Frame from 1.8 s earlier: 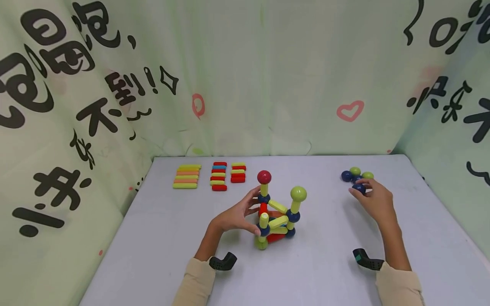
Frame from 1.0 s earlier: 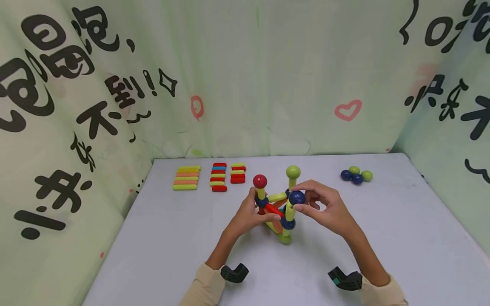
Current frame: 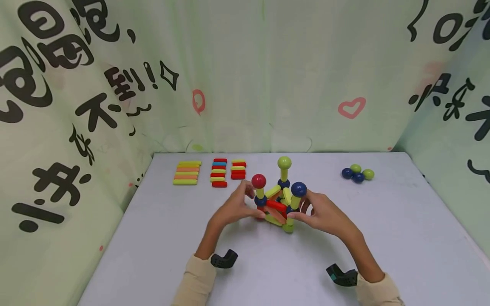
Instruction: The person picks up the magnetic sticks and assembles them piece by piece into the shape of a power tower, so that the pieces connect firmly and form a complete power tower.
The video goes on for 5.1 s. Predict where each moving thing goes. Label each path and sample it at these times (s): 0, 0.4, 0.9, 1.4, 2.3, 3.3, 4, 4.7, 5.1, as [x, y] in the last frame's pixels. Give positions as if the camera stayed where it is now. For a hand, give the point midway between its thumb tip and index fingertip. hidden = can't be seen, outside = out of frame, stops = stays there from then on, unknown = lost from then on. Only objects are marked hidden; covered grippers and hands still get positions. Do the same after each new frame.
magnetic stick and ball tower: [279, 203] [278, 203] [271, 207] [271, 207] [270, 208] [279, 213] [267, 214] [262, 214] [262, 214]
dark blue magnetic ball: [299, 190] [299, 190] [288, 198] [288, 198] [287, 198] [285, 208] [252, 203] [243, 200] [243, 200]
long yellow-green magnetic stick: [185, 182] [187, 182] [183, 192] [234, 176] [269, 181] [282, 187] [275, 194] [271, 195] [271, 195]
long pink magnetic stick: [185, 177] [185, 177] [185, 177] [185, 177] [185, 177] [189, 178] [195, 183] [248, 186] [252, 187]
left hand: [264, 196] [199, 185] [195, 190] [241, 171] [276, 176] [199, 175] [205, 184] [253, 190] [258, 183]
right hand: [298, 208] [292, 209] [300, 215] [295, 187] [291, 183] [297, 204] [281, 216] [276, 219] [276, 219]

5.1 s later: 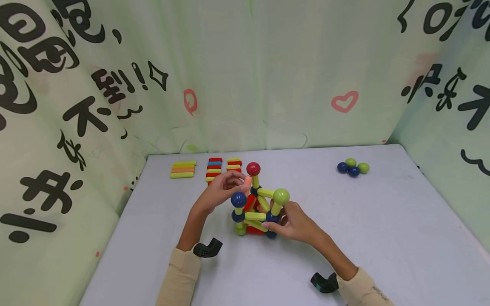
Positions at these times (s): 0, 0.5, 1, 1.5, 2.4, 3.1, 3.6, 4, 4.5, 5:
magnetic stick and ball tower: [258, 212] [258, 213] [262, 212] [250, 219] [273, 211] [285, 211] [285, 210] [285, 210] [280, 208] [265, 202]
dark blue magnetic ball: [238, 200] [239, 199] [245, 202] [229, 202] [257, 182] [270, 177] [272, 174] [271, 174] [268, 172] [258, 165]
long yellow-green magnetic stick: [266, 193] [266, 193] [269, 192] [262, 205] [287, 206] [296, 208] [296, 208] [296, 208] [290, 208] [269, 203]
long pink magnetic stick: [247, 186] [248, 187] [250, 188] [244, 198] [275, 190] [287, 189] [289, 189] [289, 189] [285, 187] [270, 184]
long yellow-green magnetic stick: [182, 175] [182, 175] [182, 175] [185, 178] [212, 181] [265, 201] [271, 199] [272, 199] [268, 196] [255, 184]
short red magnetic stick: [215, 184] [215, 184] [215, 184] [215, 184] [215, 184] [215, 184] [215, 184] [215, 184] [216, 184] [230, 183]
left hand: [253, 182] [262, 173] [217, 166] [192, 179] [224, 180] [276, 198] [282, 199] [273, 192] [224, 183] [239, 182]
right hand: [272, 217] [272, 216] [277, 215] [277, 207] [285, 203] [296, 207] [296, 211] [293, 218] [289, 217] [276, 215]

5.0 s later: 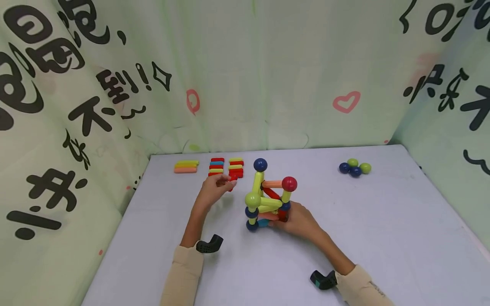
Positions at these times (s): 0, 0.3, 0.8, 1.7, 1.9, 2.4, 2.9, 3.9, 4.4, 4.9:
short red magnetic stick: [232, 183] [248, 180] [253, 176] stops
short yellow-green magnetic stick: [215, 178] [215, 178] [215, 178] [217, 179] [217, 179] [231, 168] [262, 179] [268, 191] stops
left hand: [241, 181] [254, 178] [257, 173] [235, 172] [226, 179] [238, 169] [270, 181] [278, 192] [250, 164] [225, 175]
right hand: [277, 215] [276, 213] [275, 211] [279, 216] [280, 215] [278, 219] [275, 215] [287, 196] [282, 208] [278, 202]

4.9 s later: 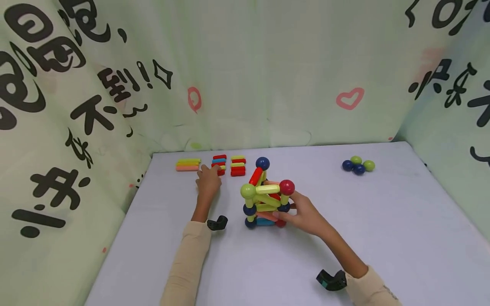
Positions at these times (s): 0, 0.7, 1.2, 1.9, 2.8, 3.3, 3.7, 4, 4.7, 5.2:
magnetic stick and ball tower: [266, 200] [262, 197] [262, 196] [262, 197] [272, 197] [272, 198] [272, 198] [273, 197] stops
dark blue magnetic ball: [263, 163] [243, 170] [244, 170] [242, 168] [257, 166] stops
long yellow-green magnetic stick: [268, 200] hidden hidden hidden [280, 196] [281, 195] stops
long pink magnetic stick: [271, 183] [263, 175] [263, 175] [263, 176] [273, 180] stops
short yellow-green magnetic stick: [267, 189] [272, 179] [273, 178] [273, 179] [280, 184] stops
short red magnetic stick: [220, 173] [236, 152] [248, 152] [263, 167] [274, 169] stops
short red magnetic stick: [237, 173] [237, 173] [237, 173] [237, 173] [237, 173] [237, 173] [239, 175] [239, 180] [256, 152] [258, 154]
left hand: [227, 173] [244, 153] [255, 151] [268, 163] [245, 174] [246, 175] [246, 176] [246, 182] [263, 153] [265, 154]
right hand: [280, 200] [280, 186] [288, 168] [286, 165] [288, 193] [286, 206] stops

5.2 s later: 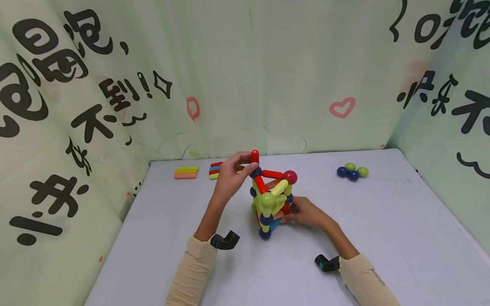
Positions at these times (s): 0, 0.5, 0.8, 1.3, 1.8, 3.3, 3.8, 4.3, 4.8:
magnetic stick and ball tower: [272, 200] [271, 199] [274, 199] [285, 189] [279, 185] [264, 182] stops
dark blue magnetic ball: [256, 172] [255, 172] [258, 170] [276, 158] stops
long yellow-green magnetic stick: [280, 199] [281, 199] [281, 200] [288, 190] [282, 187] [262, 182] stops
short red magnetic stick: [261, 184] [261, 184] [263, 184] [275, 170] [271, 164] [263, 159] [267, 159] [264, 158] [262, 160]
short yellow-green magnetic stick: [279, 188] [279, 188] [281, 189] [290, 179] [282, 175] [263, 171] [254, 174] [256, 173] [258, 172]
short red magnetic stick: [273, 174] [272, 174] [276, 175] [290, 166] [287, 164] [278, 165] [276, 168] hidden hidden
short red magnetic stick: [255, 159] [255, 159] [259, 158] [278, 146] stops
short red magnetic stick: [237, 176] [237, 176] [237, 175] [243, 173] [263, 163] [249, 153] stops
short yellow-green magnetic stick: [237, 171] [237, 171] [237, 171] hidden hidden [233, 179] [265, 167] [273, 168] [273, 169]
left hand: [262, 160] [244, 167] [242, 177] [251, 174] [269, 164] [242, 178] [272, 167] [281, 169] [252, 157]
right hand: [286, 211] [283, 210] [284, 211] [294, 207] [287, 201] [277, 206] [274, 205] [276, 206] [330, 169]

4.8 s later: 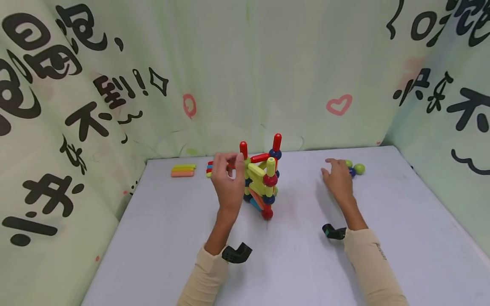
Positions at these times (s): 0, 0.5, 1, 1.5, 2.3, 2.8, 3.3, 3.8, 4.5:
dark blue magnetic ball: [334, 171] [329, 172] [296, 132] [279, 130] stops
dark blue magnetic ball: [352, 173] [352, 173] [352, 173] [352, 173] [352, 173] [352, 173] [352, 173] [349, 170] [323, 167]
left hand: [250, 155] [252, 151] [255, 155] [254, 156] [251, 155] [251, 156] [245, 165] [258, 171] [264, 185]
right hand: [328, 167] [330, 173] [301, 133] [285, 132] [281, 150] [280, 145] [293, 153] [352, 168] [326, 166]

